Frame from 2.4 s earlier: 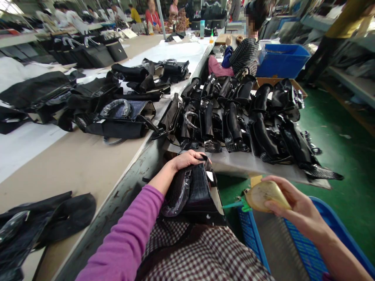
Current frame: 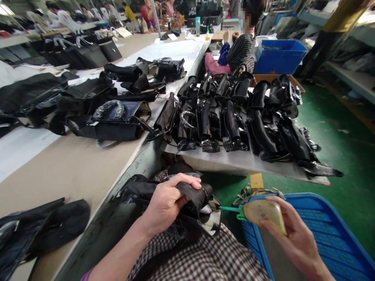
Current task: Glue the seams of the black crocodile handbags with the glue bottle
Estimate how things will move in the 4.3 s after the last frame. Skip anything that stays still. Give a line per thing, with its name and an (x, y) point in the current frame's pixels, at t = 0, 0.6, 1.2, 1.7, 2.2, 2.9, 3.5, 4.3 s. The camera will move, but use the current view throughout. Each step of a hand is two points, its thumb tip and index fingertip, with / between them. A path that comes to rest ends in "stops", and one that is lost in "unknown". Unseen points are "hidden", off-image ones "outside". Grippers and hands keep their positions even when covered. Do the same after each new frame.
glue bottle with green nozzle: (263, 214) (263, 219) (265, 219) (266, 221) (272, 231) (272, 234) (271, 250) (270, 239)
black crocodile handbag: (173, 201) (172, 210) (172, 211) (171, 212) (167, 228) (167, 227) stops
left hand: (191, 193)/(199, 192) (188, 210)/(202, 210) (189, 212)/(203, 211) (189, 214)/(203, 214) (191, 237)/(203, 239) (186, 231)/(198, 226) (186, 229)/(198, 228) (187, 231)/(201, 230)
right hand: (264, 219)/(269, 202) (263, 218)/(263, 206) (266, 221)/(266, 206) (267, 223)/(268, 208) (273, 232)/(273, 215) (274, 234)/(274, 219) (270, 244)/(267, 230) (271, 236)/(273, 225)

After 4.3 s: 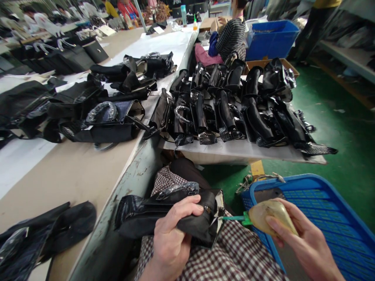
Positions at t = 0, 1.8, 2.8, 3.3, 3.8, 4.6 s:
glue bottle with green nozzle: (269, 218) (290, 183) hidden hidden (258, 157) (266, 179)
black crocodile handbag: (172, 216) (185, 197) hidden hidden hidden (179, 190)
left hand: (190, 218)/(202, 215) (146, 179)/(145, 176) unknown
right hand: (269, 215)/(272, 205) (300, 172)/(266, 168) unknown

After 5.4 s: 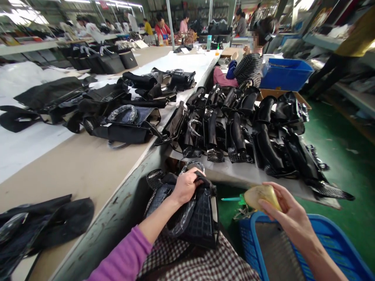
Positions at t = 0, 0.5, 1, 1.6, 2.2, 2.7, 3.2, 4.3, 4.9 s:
glue bottle with green nozzle: (261, 197) (258, 197) (253, 197) (254, 207) (257, 212) (259, 224) (260, 226) (252, 204) (270, 217)
right hand: (261, 199)/(265, 186) (255, 199)/(258, 183) (252, 197)/(256, 186) (254, 208)/(254, 194) (256, 213)/(257, 199) (258, 222)/(258, 208) (259, 225)/(258, 211) (252, 206)/(255, 193) (273, 213)/(266, 207)

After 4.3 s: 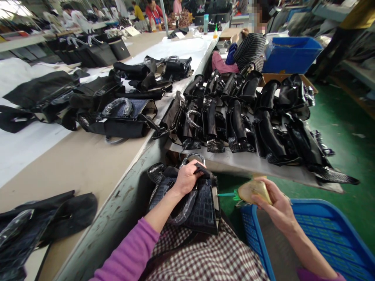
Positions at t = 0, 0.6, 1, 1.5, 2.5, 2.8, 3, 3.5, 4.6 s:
glue bottle with green nozzle: (253, 192) (271, 204) (296, 207) (271, 206) (266, 206) (266, 211) (267, 207) (268, 210) (269, 219)
black crocodile handbag: (187, 201) (188, 197) (183, 183) (179, 193) (180, 199) (180, 200) (179, 201) (178, 203) (175, 207)
left hand: (206, 170)/(207, 172) (199, 166)/(202, 168) (184, 190)/(201, 179) (194, 203)/(199, 199) (194, 212)/(201, 205) (194, 213)/(201, 206) (194, 214)/(200, 207) (194, 219)/(200, 211) (195, 225)/(198, 219)
right hand: (253, 194)/(256, 181) (274, 200)/(267, 195) (299, 202)/(291, 194) (271, 208)/(277, 194) (265, 210)/(270, 195) (266, 213)/(268, 198) (267, 210)/(273, 196) (269, 213)/(272, 199) (269, 221)/(274, 207)

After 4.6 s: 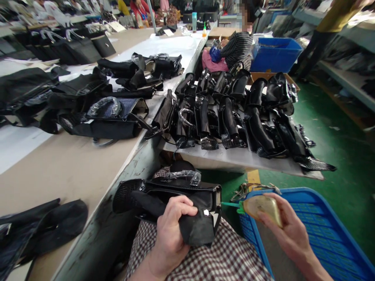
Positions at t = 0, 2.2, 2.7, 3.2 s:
glue bottle with green nozzle: (261, 209) (260, 217) (290, 201) (261, 203)
black crocodile handbag: (171, 206) (171, 204) (168, 194) (168, 193)
left hand: (192, 223)/(195, 216) (190, 218)/(194, 211) (184, 198)/(191, 192) (189, 189)/(193, 189)
right hand: (262, 211)/(265, 198) (262, 218)/(267, 206) (297, 206)/(284, 193) (261, 203)/(267, 190)

